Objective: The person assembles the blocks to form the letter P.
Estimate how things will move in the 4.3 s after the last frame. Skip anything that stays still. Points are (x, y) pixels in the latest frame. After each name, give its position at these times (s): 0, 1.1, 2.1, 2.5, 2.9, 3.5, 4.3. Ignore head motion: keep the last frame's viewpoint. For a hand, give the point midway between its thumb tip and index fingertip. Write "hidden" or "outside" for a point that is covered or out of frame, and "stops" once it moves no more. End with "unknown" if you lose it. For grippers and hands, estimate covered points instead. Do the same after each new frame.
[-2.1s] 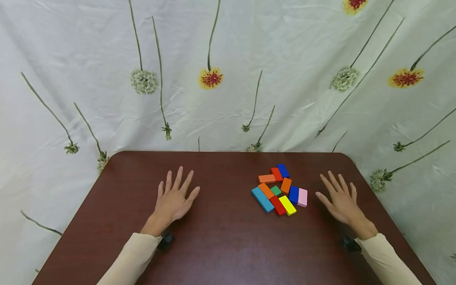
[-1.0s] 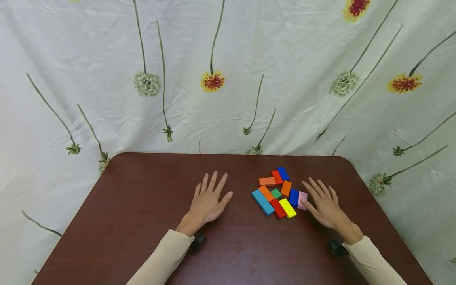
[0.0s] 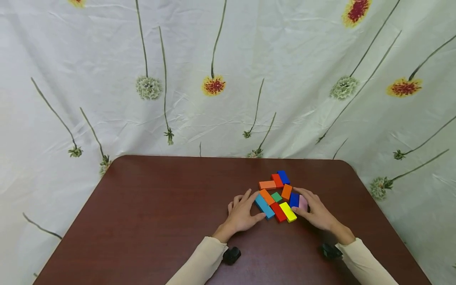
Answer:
light blue block: (264, 207) (265, 208) (259, 210) (240, 220) (214, 243) (195, 253) (194, 254)
left hand: (253, 202) (257, 206) (252, 209) (234, 221) (207, 245) (188, 257) (187, 253)

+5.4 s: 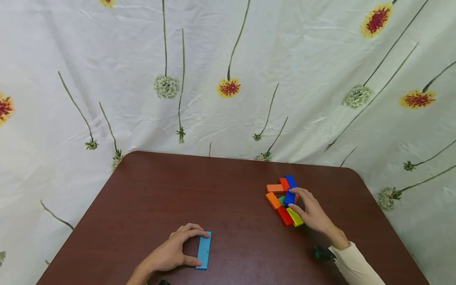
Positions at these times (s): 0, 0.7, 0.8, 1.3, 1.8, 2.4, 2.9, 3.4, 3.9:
dark blue block: (290, 198) (259, 201) (254, 202) (234, 209) (218, 217) (212, 221) stops
right hand: (280, 198) (248, 201) (244, 202) (224, 208) (208, 216) (201, 220) (199, 221) (198, 220) (203, 216)

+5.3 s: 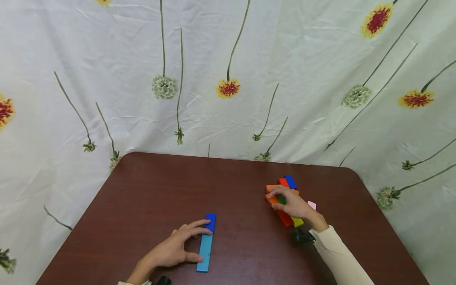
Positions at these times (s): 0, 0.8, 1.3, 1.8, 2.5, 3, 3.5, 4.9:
orange block: (272, 201) (272, 202) (269, 203) (266, 202) (253, 201) (239, 202) (227, 203) (213, 206)
right hand: (261, 202) (261, 203) (258, 203) (256, 203) (242, 201) (229, 203) (217, 203) (202, 205)

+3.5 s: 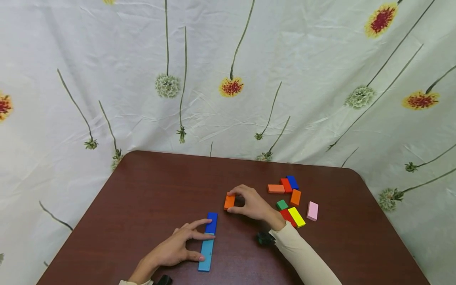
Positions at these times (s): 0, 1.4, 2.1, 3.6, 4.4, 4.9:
orange block: (229, 202) (215, 205) stops
right hand: (219, 202) (204, 204) (203, 203) (274, 214) (276, 223) (276, 225)

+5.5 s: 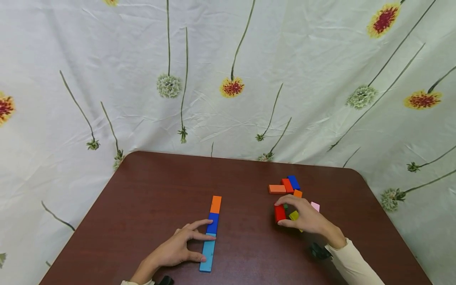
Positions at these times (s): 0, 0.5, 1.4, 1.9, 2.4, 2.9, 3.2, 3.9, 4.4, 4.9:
red block: (280, 214) (262, 205) (229, 187) (220, 188) stops
right hand: (267, 214) (249, 205) (217, 187) (208, 187) (208, 187) (208, 186) (207, 187) (205, 190) (220, 188) (257, 197)

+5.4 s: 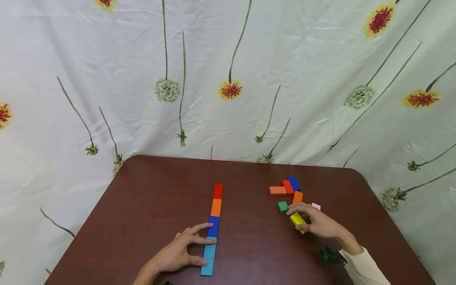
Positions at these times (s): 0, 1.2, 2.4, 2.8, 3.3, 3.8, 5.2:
yellow block: (299, 222) (290, 209) (246, 179) (232, 176) (222, 174) (220, 176) (218, 178)
right hand: (281, 220) (278, 211) (236, 181) (222, 177) (212, 175) (210, 177) (208, 181)

